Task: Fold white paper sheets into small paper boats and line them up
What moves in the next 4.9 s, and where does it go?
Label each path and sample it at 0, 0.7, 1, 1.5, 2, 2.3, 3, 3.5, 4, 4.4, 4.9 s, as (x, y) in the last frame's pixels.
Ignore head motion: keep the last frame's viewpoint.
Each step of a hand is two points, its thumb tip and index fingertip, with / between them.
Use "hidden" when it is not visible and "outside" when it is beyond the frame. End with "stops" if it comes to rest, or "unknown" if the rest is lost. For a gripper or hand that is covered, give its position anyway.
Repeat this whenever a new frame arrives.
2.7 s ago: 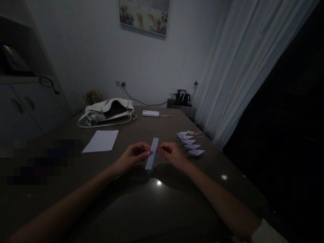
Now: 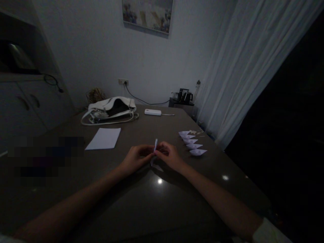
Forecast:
folded white paper: (154, 152) (158, 150) (158, 148) (160, 155) (160, 157) (159, 154) (155, 148) (154, 151) (156, 154) (158, 152) (158, 149)
left hand: (156, 155)/(157, 149) (153, 155)/(159, 147) (152, 153)/(157, 142) (154, 157)/(157, 150) (156, 159)/(159, 154) (155, 155)/(155, 154) (154, 152)/(152, 150) (152, 154)/(153, 150) (152, 152)/(153, 151) (154, 153)/(154, 147) (154, 153)/(153, 153)
right hand: (155, 152)/(156, 150) (157, 148)/(157, 146) (159, 147)/(158, 143) (156, 155)/(156, 146) (155, 158)/(154, 150) (155, 153)/(155, 154) (157, 149)/(158, 150) (155, 151)/(154, 152) (157, 152)/(154, 145) (159, 148)/(159, 147) (163, 146)/(164, 144)

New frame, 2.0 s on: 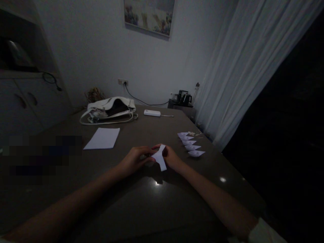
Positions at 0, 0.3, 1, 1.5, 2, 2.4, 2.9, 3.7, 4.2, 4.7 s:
folded white paper: (159, 157) (158, 155) (154, 149) (154, 152) (155, 154) (157, 153) (157, 150) (151, 152) (151, 159) (152, 159)
left hand: (155, 159)/(158, 155) (154, 155)/(154, 155) (154, 153)/(151, 151) (151, 154)/(153, 150) (151, 152)/(152, 152) (153, 153)/(153, 148) (154, 153)/(152, 153) (150, 148)/(150, 150) (155, 152)/(151, 154) (155, 153)/(151, 155)
right hand: (154, 159)/(153, 150) (154, 154)/(154, 154) (156, 150)/(157, 151) (155, 152)/(153, 152) (156, 153)/(154, 146) (159, 149)/(158, 148) (162, 147)/(163, 145) (158, 162)/(155, 157) (154, 156)/(155, 156) (155, 155)/(157, 157)

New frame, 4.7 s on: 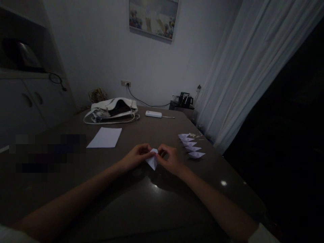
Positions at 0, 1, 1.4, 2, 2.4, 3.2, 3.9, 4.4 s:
left hand: (156, 153)/(152, 155) (153, 149)/(153, 150) (151, 151)/(152, 151) (153, 162)/(160, 162) (157, 158)/(155, 158) (154, 151)/(154, 150) (154, 149)/(154, 153) (152, 149)/(150, 153)
right hand: (156, 155)/(158, 157) (154, 154)/(151, 157) (155, 153)/(152, 153) (157, 155)/(154, 148) (155, 153)/(155, 146) (153, 157)/(153, 157) (153, 157)/(156, 157) (157, 151)/(159, 148)

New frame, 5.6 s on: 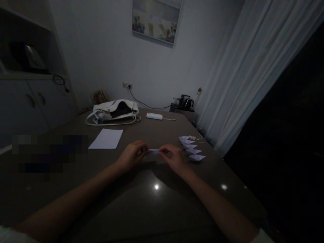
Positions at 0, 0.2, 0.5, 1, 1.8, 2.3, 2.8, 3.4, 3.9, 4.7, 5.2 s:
folded white paper: (153, 152) (153, 153) (153, 150) (160, 148) (157, 156) (157, 155) (157, 153) (154, 152) (150, 157) (149, 158) (149, 163)
left hand: (151, 151)/(149, 152) (148, 150)/(148, 154) (150, 148)/(147, 151) (157, 152)/(152, 155) (153, 153)/(153, 153) (152, 151)/(151, 153) (152, 149)/(149, 153) (151, 148)/(147, 156) (152, 149)/(148, 160) (149, 145)/(140, 158) (152, 152)/(146, 162)
right hand: (160, 152)/(159, 152) (159, 154)/(158, 153) (159, 152)/(159, 151) (156, 152)/(155, 150) (153, 160)/(153, 160) (154, 159)/(154, 158) (154, 158)/(155, 156) (154, 157)/(154, 159) (151, 162)/(151, 167) (152, 163)/(153, 170) (154, 164)/(158, 170)

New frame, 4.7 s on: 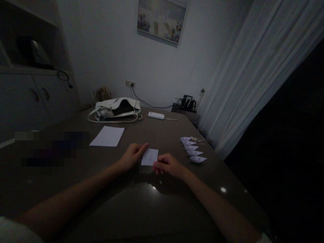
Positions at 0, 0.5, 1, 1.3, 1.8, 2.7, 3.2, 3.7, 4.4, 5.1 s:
folded white paper: (150, 157) (150, 162) (149, 161) (151, 168) (150, 174) (155, 156) (154, 155) (155, 150) stops
left hand: (150, 145)/(141, 157) (154, 151)/(146, 162) (153, 151)/(147, 161) (156, 159)/(149, 168) (156, 164)/(151, 170) (156, 158)/(148, 168) (157, 160)/(153, 166) (154, 149)/(151, 152) (154, 156)/(153, 149) (154, 153)/(153, 152)
right hand: (153, 163)/(154, 170) (155, 164)/(158, 170) (155, 160)/(158, 167) (156, 164)/(162, 170) (155, 168)/(160, 174) (160, 151)/(161, 159) (160, 151)/(161, 158) (158, 155)/(159, 160) (160, 153)/(157, 149) (159, 156)/(158, 147)

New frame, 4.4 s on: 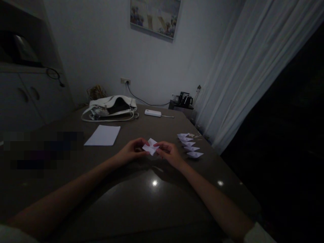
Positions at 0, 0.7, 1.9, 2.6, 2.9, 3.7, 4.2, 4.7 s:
folded white paper: (151, 146) (152, 146) (153, 152) (156, 154) (156, 154) (155, 155) (155, 154) (155, 157)
left hand: (150, 153)/(149, 147) (150, 150)/(149, 149) (151, 153)/(154, 149) (151, 151)/(150, 152) (152, 150)/(149, 151) (153, 154)/(155, 151) (153, 153)/(155, 150) (153, 155)/(154, 154)
right hand: (157, 150)/(154, 147) (156, 152)/(155, 144) (155, 151)/(156, 148) (157, 148)/(158, 149) (157, 148)/(159, 150) stops

